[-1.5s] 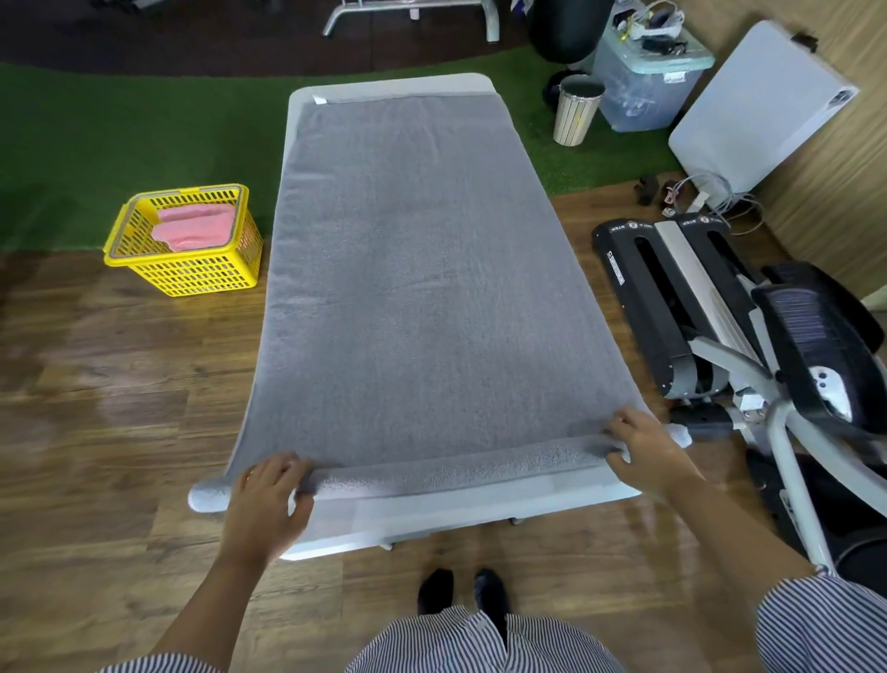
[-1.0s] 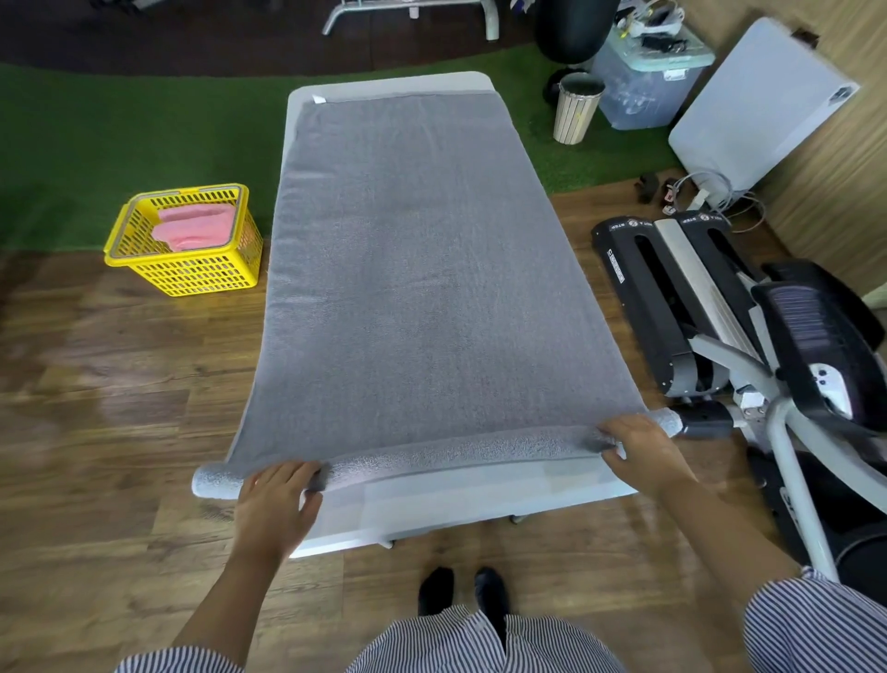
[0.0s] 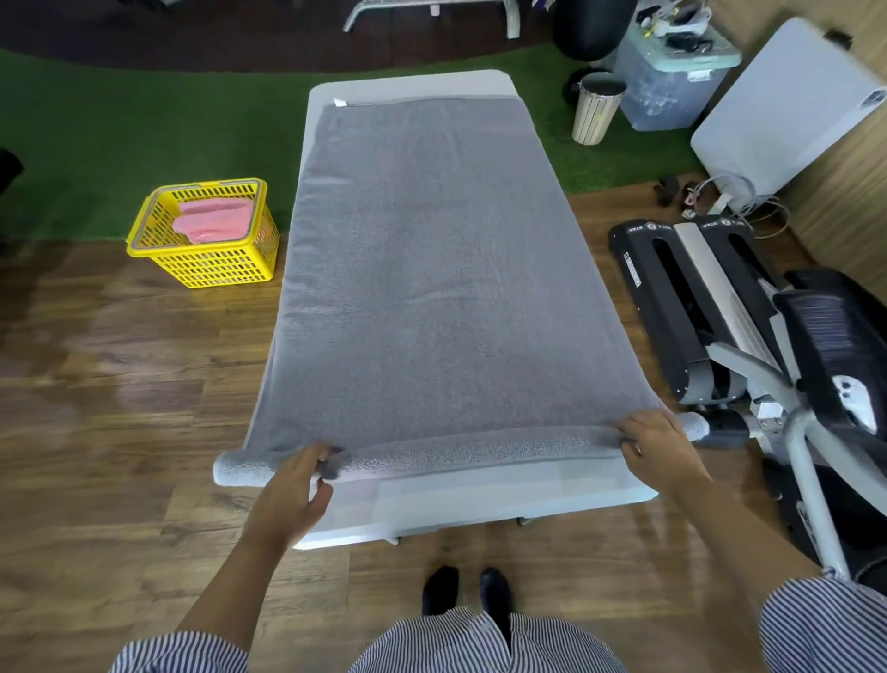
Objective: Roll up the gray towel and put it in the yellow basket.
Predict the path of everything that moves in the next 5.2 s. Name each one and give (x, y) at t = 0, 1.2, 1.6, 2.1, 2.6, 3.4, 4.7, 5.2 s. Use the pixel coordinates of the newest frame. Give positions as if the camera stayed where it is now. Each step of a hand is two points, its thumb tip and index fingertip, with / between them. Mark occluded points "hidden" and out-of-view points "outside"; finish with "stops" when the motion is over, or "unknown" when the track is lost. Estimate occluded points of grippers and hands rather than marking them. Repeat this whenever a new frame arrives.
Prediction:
gray towel: (443, 294) (446, 305) (450, 301) (449, 311) (449, 306) (450, 308) (444, 315) (445, 322)
left hand: (324, 481)/(327, 459) (283, 494)/(291, 490) (287, 483)/(292, 465) (287, 485)/(293, 480) (310, 486)/(313, 469) (319, 479)/(323, 472) (310, 477)/(314, 459) (318, 473)/(323, 460)

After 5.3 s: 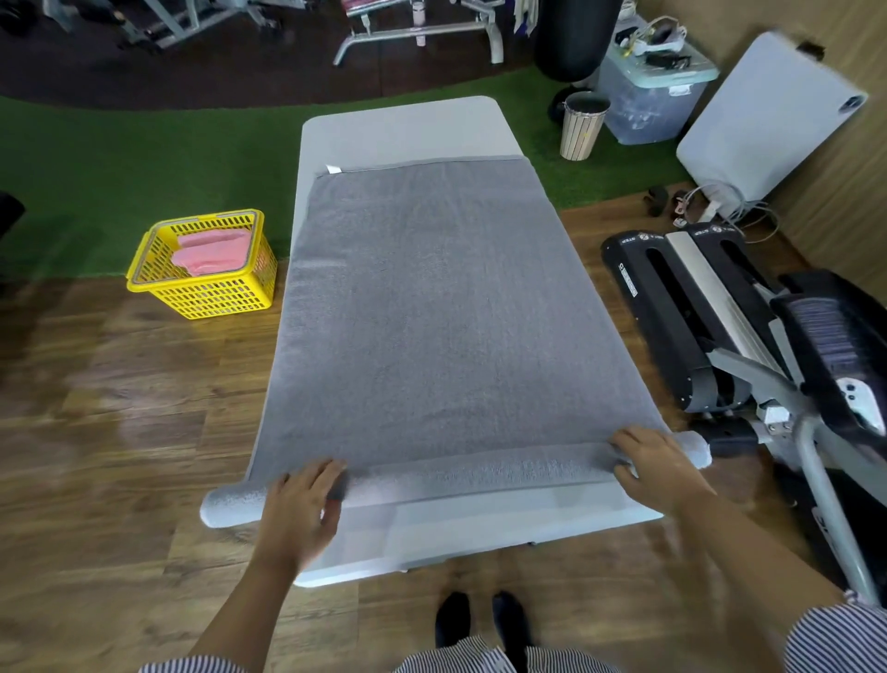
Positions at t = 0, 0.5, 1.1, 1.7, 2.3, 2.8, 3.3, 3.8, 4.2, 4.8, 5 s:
gray towel: (443, 343) (445, 349) (446, 345) (449, 339) (453, 341) (453, 347) (451, 344) (446, 352) (441, 361) (446, 357) (450, 366)
left hand: (330, 497)/(340, 474) (365, 505)/(374, 487) (374, 507)/(379, 489) (348, 513)/(357, 472) (348, 498)/(345, 474) (338, 487)/(339, 477) (339, 501)/(341, 483) (337, 503)/(333, 473) (306, 511)/(308, 499) (335, 509)/(333, 477) (335, 505)/(336, 495)
right hand: (620, 467)/(613, 455) (595, 461)/(587, 459) (592, 466)/(589, 453) (597, 466)/(590, 441) (603, 457)/(595, 442) (599, 461)/(590, 451) (614, 462)/(604, 440) (620, 453)/(615, 428) (614, 460)/(597, 433) (620, 475)/(614, 438) (624, 466)/(628, 468)

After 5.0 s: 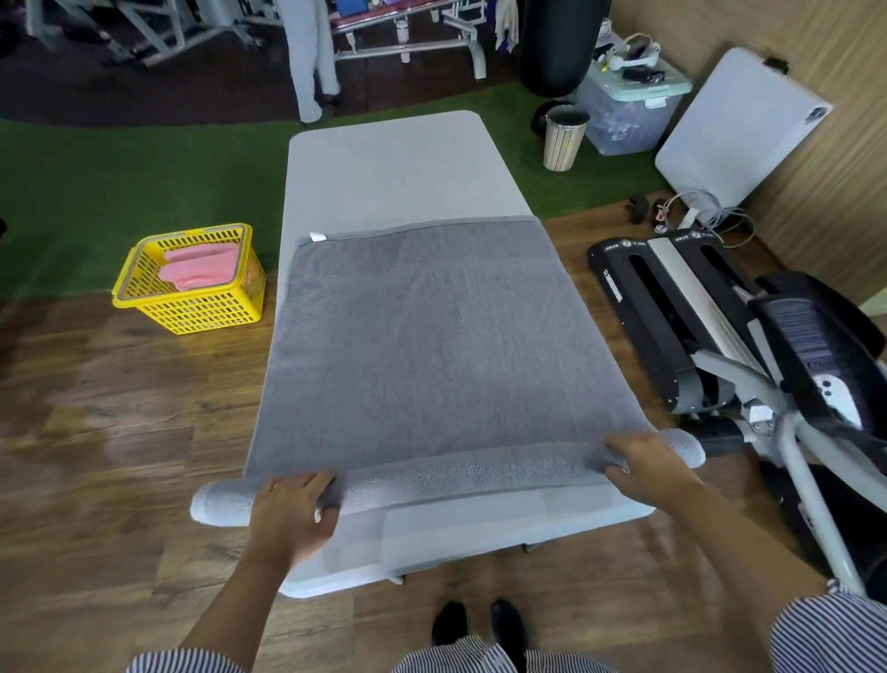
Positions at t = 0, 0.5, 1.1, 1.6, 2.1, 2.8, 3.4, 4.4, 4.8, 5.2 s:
gray towel: (438, 372) (436, 365) (430, 384) (434, 381) (435, 392) (436, 396) stops
left hand: (327, 513)/(327, 503) (323, 508)/(314, 477) (285, 520)/(291, 503) (310, 527)/(304, 495) (299, 522)/(304, 498) (320, 514)/(322, 497) (333, 512)/(332, 496) (319, 494)/(314, 469) (300, 520)/(307, 490) (296, 491)/(288, 475)
right hand: (610, 465)/(614, 467) (616, 466)/(606, 432) (598, 458)/(588, 447) (609, 484)/(600, 446) (603, 458)/(596, 452) (603, 455)/(600, 445) (599, 463)/(604, 467) (596, 449)/(592, 432) (606, 456)/(595, 425) (614, 435)/(607, 417)

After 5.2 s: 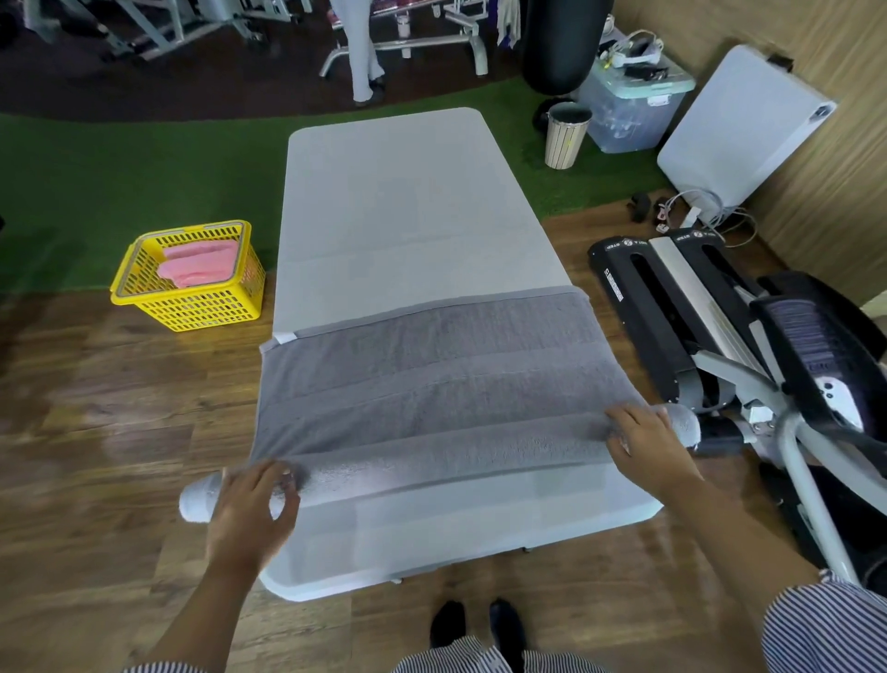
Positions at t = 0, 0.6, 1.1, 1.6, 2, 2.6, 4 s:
gray towel: (438, 402) (432, 424) (431, 421) (432, 432) (435, 442) (441, 455) (464, 455)
left hand: (294, 494)/(287, 478) (258, 530)/(261, 507) (301, 523)/(301, 496) (309, 526)/(309, 499) (311, 512)/(312, 485) (330, 523)/(332, 503) (202, 521)/(198, 516)
right hand: (615, 439)/(609, 421) (596, 458)/(601, 465) (599, 478)/(590, 452) (592, 468)/(586, 431) (598, 455)/(591, 445) (598, 460)/(604, 459) (316, 539)/(312, 498)

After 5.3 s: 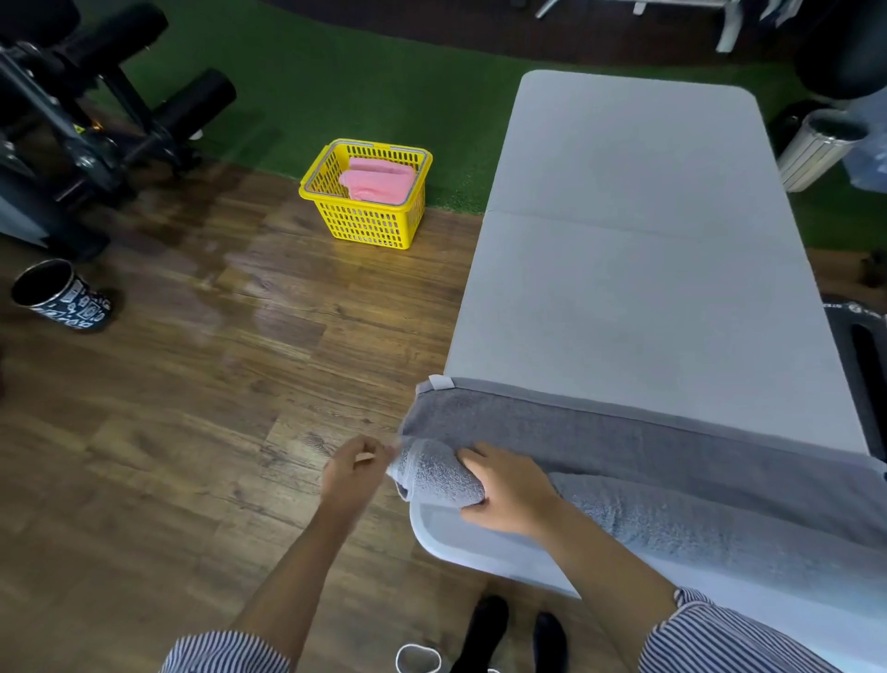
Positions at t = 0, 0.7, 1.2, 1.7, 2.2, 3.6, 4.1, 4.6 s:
gray towel: (638, 497) (653, 498) (655, 504) (673, 515) (671, 509) (660, 473) (640, 461) (626, 449)
left hand: (407, 448)/(386, 456) (418, 455)/(409, 465) (387, 459)/(388, 474) (440, 518)/(433, 480) (406, 518)/(420, 461) (495, 469)/(504, 435) (449, 443)/(505, 405) (474, 389)/(505, 361)
right hand: (466, 505)/(459, 463) (461, 505)/(458, 464) (455, 510)/(466, 468) (481, 534)/(484, 489) (786, 616)/(791, 548) (830, 531)/(828, 498) (790, 488)/(772, 459) (761, 403)/(793, 425)

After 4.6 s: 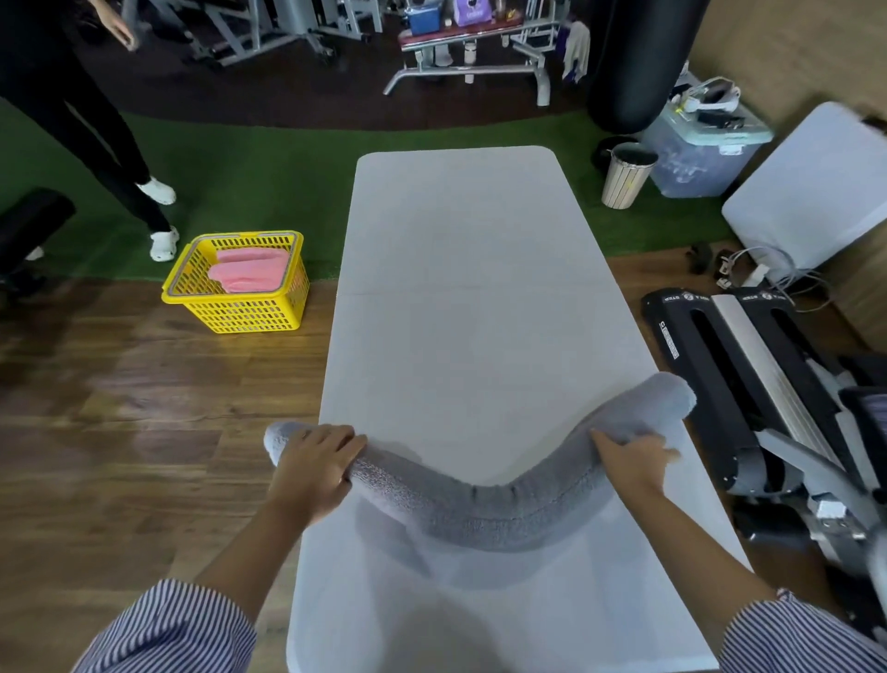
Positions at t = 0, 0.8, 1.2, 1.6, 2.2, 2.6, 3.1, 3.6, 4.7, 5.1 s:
gray towel: (492, 513) (474, 481) (469, 484) (471, 497) (375, 525) (150, 567) (28, 472) (91, 298) (206, 242) (240, 240)
left hand: (336, 495)/(362, 456) (457, 502)/(433, 421) (457, 517)/(429, 440) (436, 535)/(436, 439) (336, 568)/(318, 489) outside/(72, 593) outside (46, 339)/(58, 302) (181, 254)/(194, 236) (230, 250)/(229, 230)
right hand: (594, 433)/(626, 444) (476, 455)/(440, 434) (481, 531)/(469, 426) (514, 541)/(475, 438) (428, 559)/(386, 486) (207, 586)/(173, 508) (79, 503)/(76, 440) (100, 317)/(129, 286) (205, 252)/(228, 242) (250, 250)/(251, 228)

